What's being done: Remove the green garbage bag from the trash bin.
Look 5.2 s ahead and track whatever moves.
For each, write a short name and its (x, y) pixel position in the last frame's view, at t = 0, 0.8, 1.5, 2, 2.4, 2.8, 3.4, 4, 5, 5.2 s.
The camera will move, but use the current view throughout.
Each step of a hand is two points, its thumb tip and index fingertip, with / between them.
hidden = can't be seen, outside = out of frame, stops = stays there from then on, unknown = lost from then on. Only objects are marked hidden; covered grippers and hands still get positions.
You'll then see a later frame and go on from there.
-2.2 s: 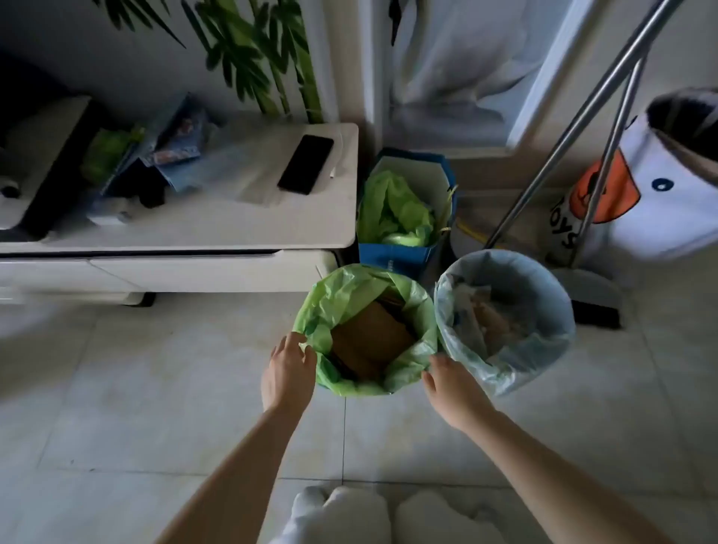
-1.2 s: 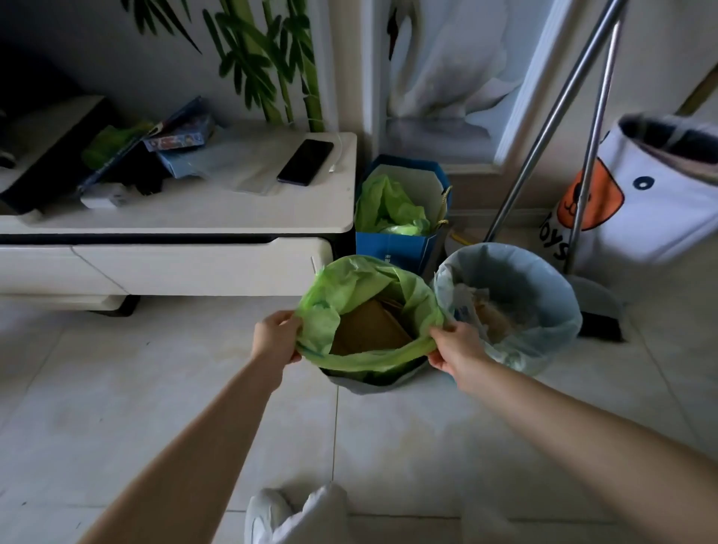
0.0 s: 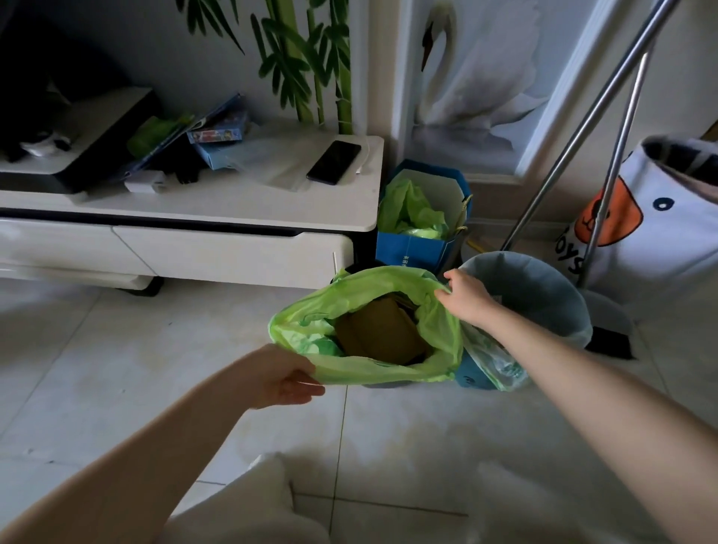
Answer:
green lemon-print garbage bag: (370, 326) (372, 317) (391, 253) (390, 254) (393, 283) (400, 423) (378, 420) (372, 402) (364, 390) (366, 394)
left hand: (313, 376)/(317, 373) (301, 325)/(300, 321) (316, 198)/(318, 198) (284, 195)/(287, 197) (235, 221)/(234, 244) (280, 385)/(285, 404) (333, 460)/(334, 454) (290, 382)/(291, 397) (262, 332)/(269, 337) (238, 343)/(244, 344)
right hand: (435, 290)/(446, 274) (440, 272)/(440, 271) (462, 162)/(461, 161) (528, 139)/(516, 137) (591, 140)/(565, 133) (502, 325)/(487, 309) (410, 379)/(397, 379) (425, 366)/(436, 344) (483, 404)/(469, 387) (505, 372)/(493, 365)

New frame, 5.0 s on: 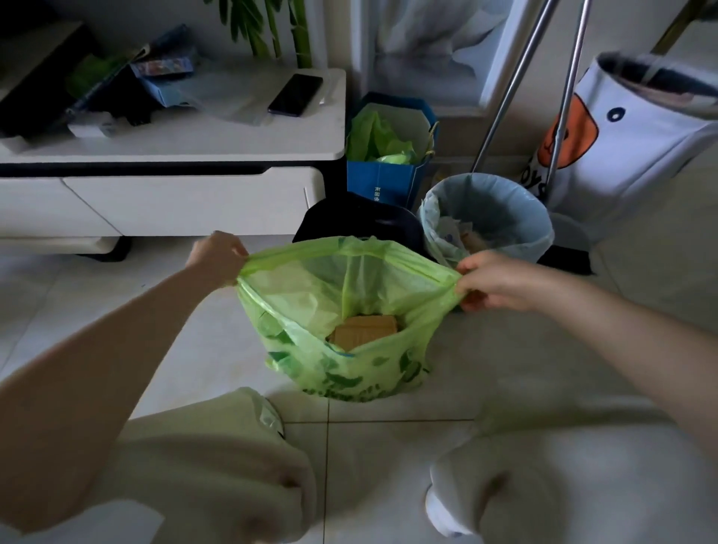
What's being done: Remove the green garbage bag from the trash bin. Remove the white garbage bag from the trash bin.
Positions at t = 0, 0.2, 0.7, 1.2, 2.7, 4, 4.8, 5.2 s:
green lemon-print garbage bag: (348, 319) (351, 322) (338, 334) stops
white garbage bag with green print: (486, 222) (486, 222) (486, 222) (486, 222) (498, 210) (505, 230) (519, 167) (549, 115)
left hand: (239, 258)/(248, 262) (216, 268)/(222, 268) (239, 254)/(258, 253) (391, 223)/(400, 222) (440, 151)/(434, 156) (478, 198)/(471, 194) (459, 97)/(457, 106) (470, 18)/(462, 38)
right hand: (458, 296)/(444, 286) (476, 268)/(465, 263) (476, 262)/(474, 262) (536, 248)/(532, 252) (582, 209)/(579, 201) (516, 275)/(513, 271) (607, 149)/(605, 144) (709, 49)/(682, 59)

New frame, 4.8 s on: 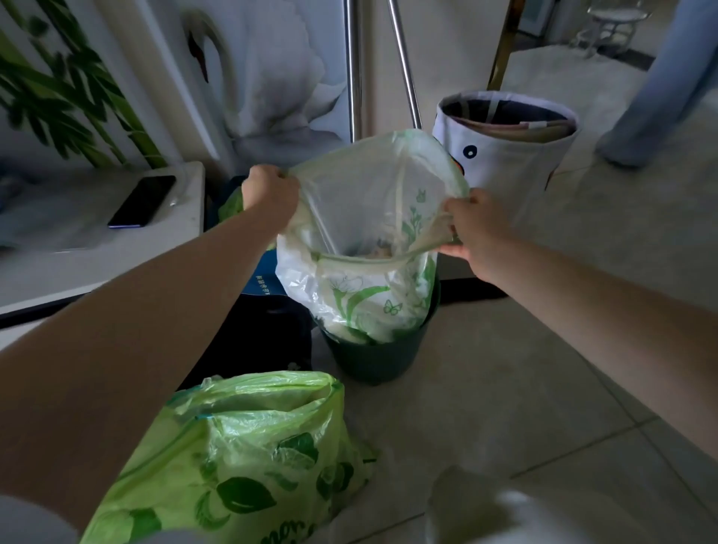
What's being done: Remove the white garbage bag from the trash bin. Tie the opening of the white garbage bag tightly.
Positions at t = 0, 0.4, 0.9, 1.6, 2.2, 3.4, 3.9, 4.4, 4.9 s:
white garbage bag with green print: (368, 241) (356, 199) (369, 225) (437, 412) (418, 473) (397, 507) outside outside outside
left hand: (287, 181)/(290, 189) (235, 116)/(243, 134) (180, 51)/(207, 67) (229, 352)/(244, 361) (267, 421)/(272, 441) (221, 424)/(217, 428) (217, 418)/(218, 425) (284, 401)/(286, 407) (408, 432)/(445, 405)
right hand: (446, 205)/(444, 200) (480, 108)/(467, 117) outside/(586, 25) (628, 255)/(619, 265) (545, 364)/(542, 369) (540, 375)/(528, 374) (556, 368)/(560, 396) (468, 367)/(476, 392) (433, 409)/(424, 404)

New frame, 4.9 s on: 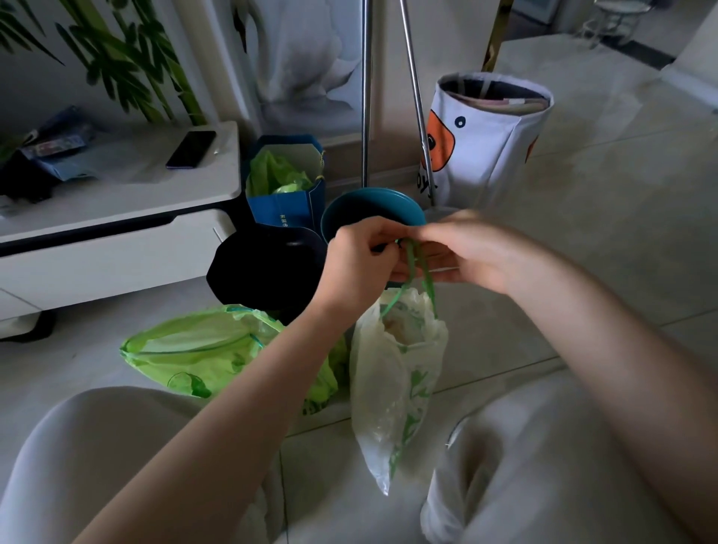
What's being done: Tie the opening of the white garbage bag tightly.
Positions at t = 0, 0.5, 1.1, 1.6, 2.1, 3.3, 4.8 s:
white garbage bag with green print: (395, 379) (403, 390) (410, 384) (395, 380) (396, 384) (383, 388) (374, 387)
left hand: (388, 248)/(409, 232) (432, 340)/(413, 279) (410, 283)/(398, 300) (411, 299)/(396, 310) (389, 307)/(383, 284) (399, 325)/(400, 328) (373, 315)/(378, 311)
right hand: (403, 237)/(399, 243) (400, 249)/(400, 271) (415, 190)/(407, 191) (407, 206)/(403, 210) (386, 224)/(375, 197) (383, 208)/(379, 205) (382, 301)/(377, 302)

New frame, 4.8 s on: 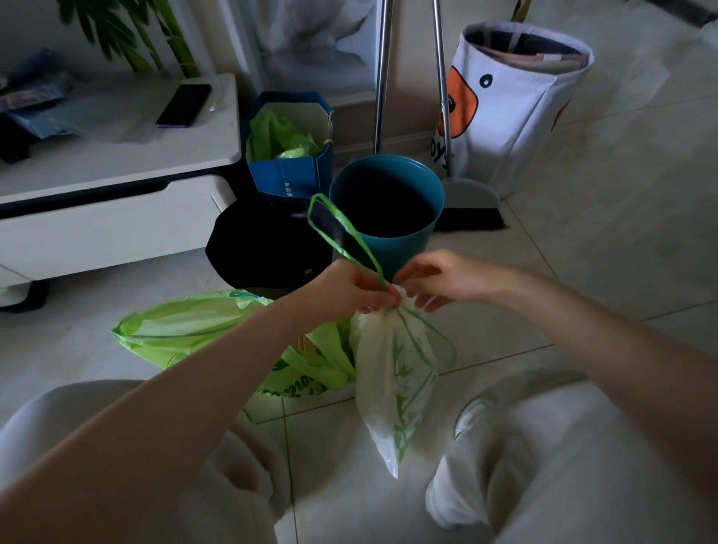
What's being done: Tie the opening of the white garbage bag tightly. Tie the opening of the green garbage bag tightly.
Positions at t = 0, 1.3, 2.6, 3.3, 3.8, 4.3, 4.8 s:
white garbage bag with green print: (393, 379) (382, 379) (381, 367) (399, 365) (394, 382) (358, 384) (358, 384)
left hand: (393, 300)/(398, 296) (387, 285)/(375, 289) (371, 276)/(364, 280) (321, 322)/(313, 335) (309, 316)/(307, 317) (206, 348)/(214, 324) (229, 357)/(237, 311)
right hand: (403, 285)/(397, 286) (389, 291)/(382, 289) (420, 225)/(424, 241) (508, 196)/(513, 209) (457, 241)/(454, 248) (317, 267)/(313, 273) (274, 307)/(274, 289)

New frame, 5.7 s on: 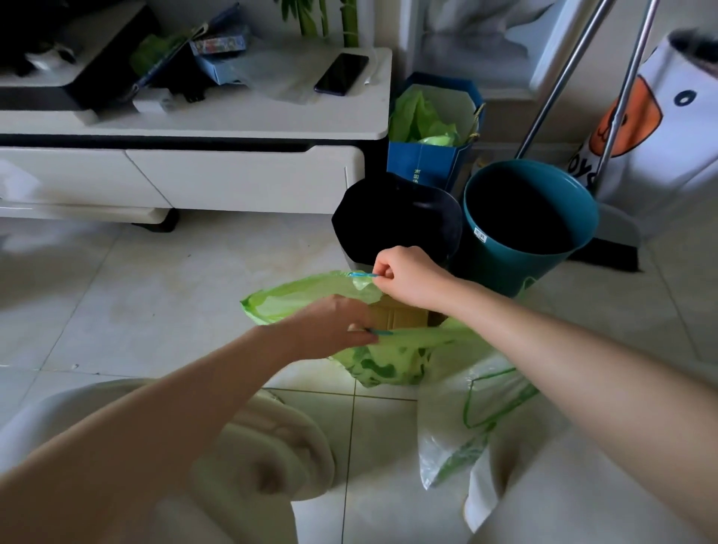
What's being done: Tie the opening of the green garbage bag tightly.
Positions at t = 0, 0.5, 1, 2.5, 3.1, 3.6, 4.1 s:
green lemon-print garbage bag: (370, 331) (351, 322) (353, 352) (400, 374) stops
left hand: (378, 337)/(374, 334) (344, 234)/(347, 240) (361, 234)/(366, 231) (406, 292)/(412, 302) (380, 303)/(383, 288) (388, 290)/(393, 302) (403, 309)/(409, 307)
right hand: (376, 277)/(374, 281) (398, 167)/(395, 174) (352, 252)/(357, 240) (413, 193)/(409, 213) (405, 216)/(384, 204) (455, 172)/(445, 172) (437, 178)/(428, 179)

